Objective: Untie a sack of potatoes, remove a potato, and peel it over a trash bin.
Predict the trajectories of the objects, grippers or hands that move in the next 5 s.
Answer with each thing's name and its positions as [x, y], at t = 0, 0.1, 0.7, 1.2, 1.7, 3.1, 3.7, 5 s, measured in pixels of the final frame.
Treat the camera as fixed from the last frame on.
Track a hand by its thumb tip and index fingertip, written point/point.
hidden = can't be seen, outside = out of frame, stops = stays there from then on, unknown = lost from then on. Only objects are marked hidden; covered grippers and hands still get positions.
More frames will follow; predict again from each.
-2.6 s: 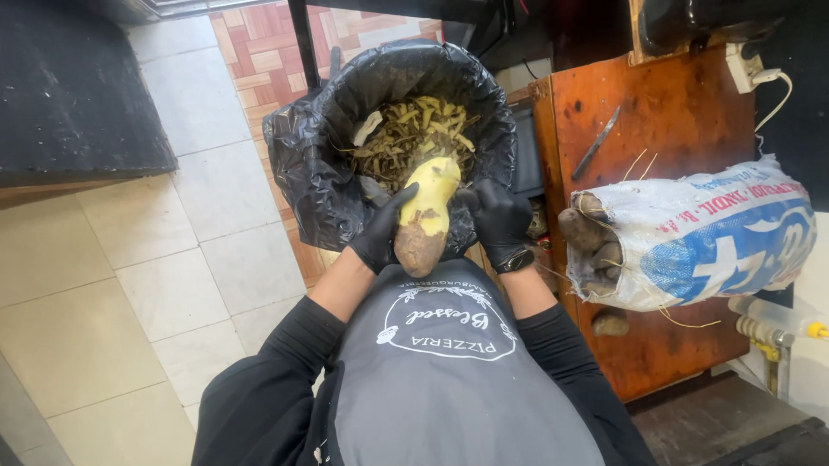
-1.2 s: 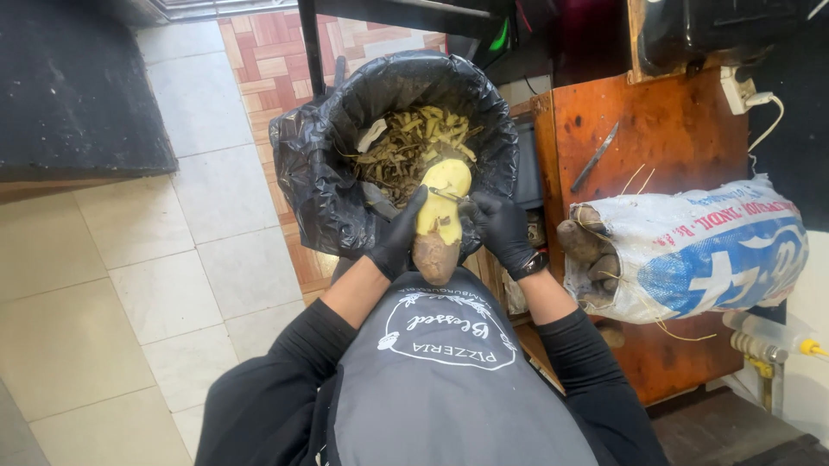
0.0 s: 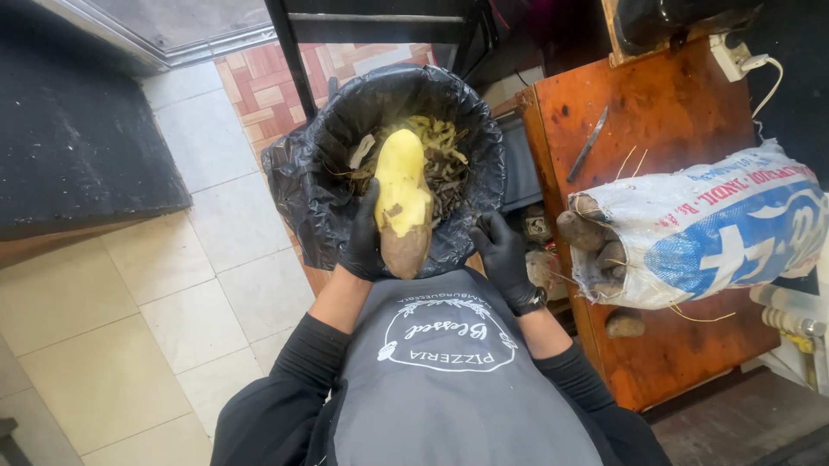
large elongated potato: [403, 203] [404, 200] [418, 224] [419, 233] [426, 238] [418, 222] [431, 226] [415, 225]
metal vegetable peeler: [471, 228] [470, 243] [470, 196] [466, 204] [450, 230] [468, 225] [449, 203] [450, 210]
left hand: [380, 183]/[402, 182] [381, 180]/[404, 178] [409, 204]/[419, 203] [412, 210]/[421, 214] [417, 214]/[420, 202] [412, 206]/[428, 180] [440, 229]/[433, 193] [422, 198]/[430, 198]
right hand: [472, 223]/[477, 233] [463, 238]/[473, 249] [468, 200]/[479, 196] [469, 205]/[469, 207] [460, 229]/[463, 230] [464, 233]/[470, 226] [459, 212]/[471, 216] [459, 213]/[465, 215]

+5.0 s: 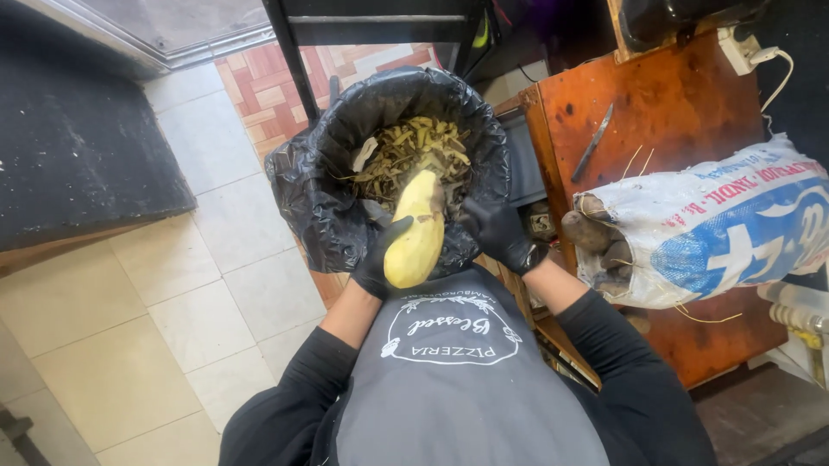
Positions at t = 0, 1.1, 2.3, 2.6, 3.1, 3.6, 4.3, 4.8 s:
large elongated potato: [417, 230] [414, 237] [412, 218] [408, 224] [413, 232] [419, 238] [417, 239] [423, 246]
metal vegetable peeler: [453, 214] [440, 206] [435, 216] [428, 197] [438, 223] [459, 211] [465, 200] [452, 197]
left hand: [423, 204]/[431, 204] [412, 217]/[426, 213] [443, 238]/[420, 186] [437, 235]/[411, 203] [440, 236]/[426, 215] [437, 238]/[434, 227] [450, 243]/[435, 221] [443, 254]/[431, 204]
right hand: [462, 216]/[468, 218] [448, 214]/[463, 210] [440, 222]/[460, 222] [438, 203]/[452, 204] [445, 230]/[462, 230] [465, 210]/[470, 214] [479, 202]/[476, 208] [454, 198]/[468, 207]

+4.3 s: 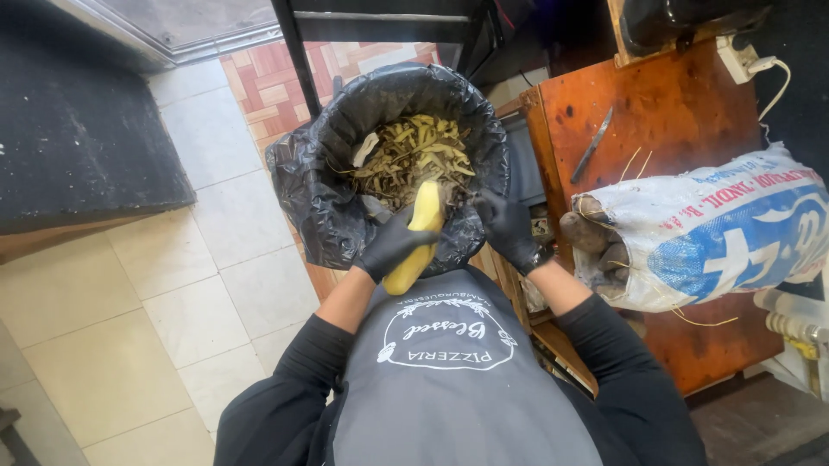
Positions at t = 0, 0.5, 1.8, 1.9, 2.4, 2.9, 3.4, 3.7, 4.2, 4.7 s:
large elongated potato: [418, 236] [424, 243] [429, 245] [433, 244] [432, 247] [428, 232] stops
metal vegetable peeler: [466, 198] [453, 194] hidden hidden [468, 182] [442, 232] [443, 235] [451, 239] [450, 214] [448, 238]
left hand: [451, 240]/[436, 217] [444, 250]/[432, 201] [445, 242]/[442, 210] [433, 222]/[435, 216] [433, 209]/[433, 230] [414, 201]/[424, 199] [420, 202]/[423, 190] [429, 202]/[430, 185] [423, 204]/[427, 194] [422, 199]/[419, 182]
right hand: [480, 200]/[477, 206] [456, 195]/[469, 205] [458, 190]/[466, 198] [467, 181]/[467, 191] [470, 184]/[469, 194] [449, 241]/[464, 237] [458, 240]/[453, 229] [455, 236]/[463, 246] [453, 214]/[473, 226] [454, 235]/[468, 249]

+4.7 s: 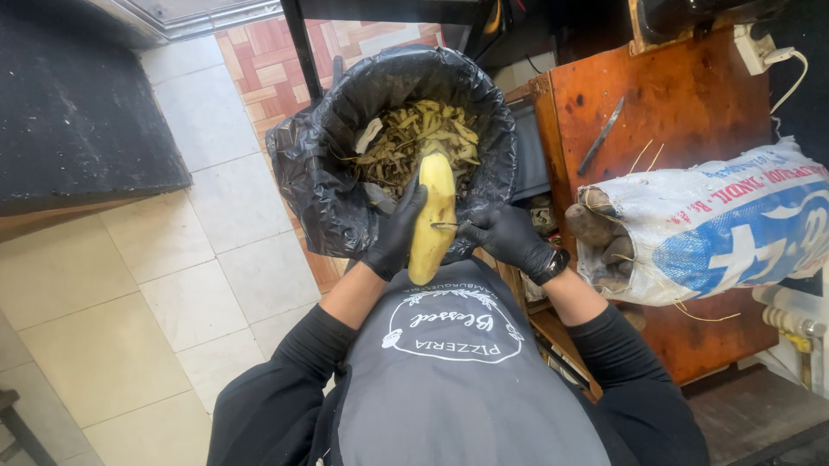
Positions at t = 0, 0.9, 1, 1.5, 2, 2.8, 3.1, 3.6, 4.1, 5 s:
large elongated potato: [434, 220] [446, 232] [444, 232] [434, 223] [438, 223] [436, 222] [440, 225] [436, 223] [420, 208] [400, 214]
metal vegetable peeler: [452, 227] [463, 243] [460, 239] [451, 206] [466, 213] [452, 216] [456, 226] [450, 209] [446, 181] [474, 193]
left hand: [426, 186]/[424, 169] [448, 200]/[446, 174] [443, 199]/[442, 175] [434, 188]/[424, 168] [438, 192]/[438, 175] [436, 189]/[431, 166] [441, 195]/[435, 171] [433, 185]/[426, 165] [409, 171]/[423, 179] [407, 210]/[401, 183]
right hand: [459, 223]/[473, 238] [466, 244]/[491, 257] [458, 240]/[483, 258] [453, 196]/[465, 221] [471, 209]/[467, 218] [458, 213]/[469, 232] [455, 224]/[466, 242] [456, 206]/[467, 225] [440, 179]/[455, 197] [469, 191]/[479, 178]

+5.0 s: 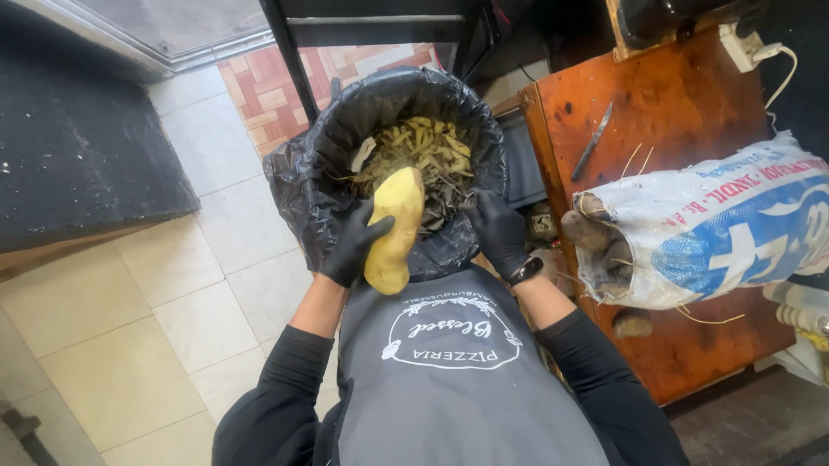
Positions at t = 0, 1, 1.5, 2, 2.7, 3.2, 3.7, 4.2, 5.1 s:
large elongated potato: [395, 229] [405, 255] [387, 243] [392, 244] [400, 238] [397, 239] [406, 243] [406, 244] [397, 194]
metal vegetable peeler: [468, 207] [447, 188] [412, 205] [473, 213] [454, 205] [433, 230] [446, 217] [445, 224] [473, 230]
left hand: [402, 225]/[396, 200] [395, 223]/[414, 217] [395, 218]/[401, 192] [398, 265]/[394, 224] [410, 257]/[400, 218] [402, 263]/[390, 221] [408, 270]/[401, 223] [411, 272]/[405, 221] [376, 151]/[400, 153]
right hand: [462, 206]/[472, 192] [453, 188]/[457, 197] [421, 212]/[431, 210] [480, 206]/[474, 227] [453, 199]/[460, 213] [429, 225]/[441, 228] [447, 220]/[466, 230] [445, 221]/[464, 231] [478, 223]/[470, 242]

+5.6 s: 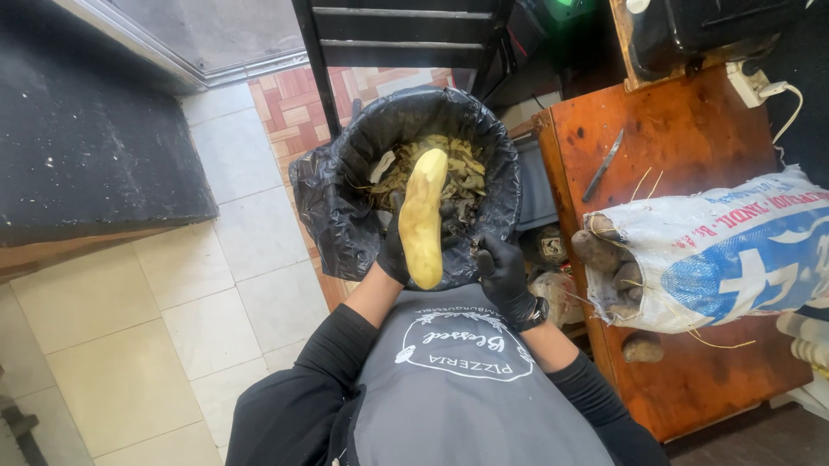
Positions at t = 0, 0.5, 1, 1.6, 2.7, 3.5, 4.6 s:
large elongated potato: [422, 217] [435, 225] [436, 234] [434, 240] [419, 233] [420, 236] [419, 242]
metal vegetable peeler: [475, 246] [459, 238] [458, 238] [450, 237] [478, 227] [453, 238] [446, 241]
left hand: [424, 194]/[433, 176] [418, 204]/[446, 186] [426, 210]/[448, 200] [429, 217]/[447, 219] [407, 211]/[428, 212] [413, 215]/[426, 208] [410, 215]/[429, 220]
right hand: [479, 253]/[473, 260] [467, 246]/[473, 255] [462, 250]/[463, 244] [458, 237]/[461, 242] [476, 227]/[484, 228] [466, 251]/[470, 235] [452, 253]/[456, 245]

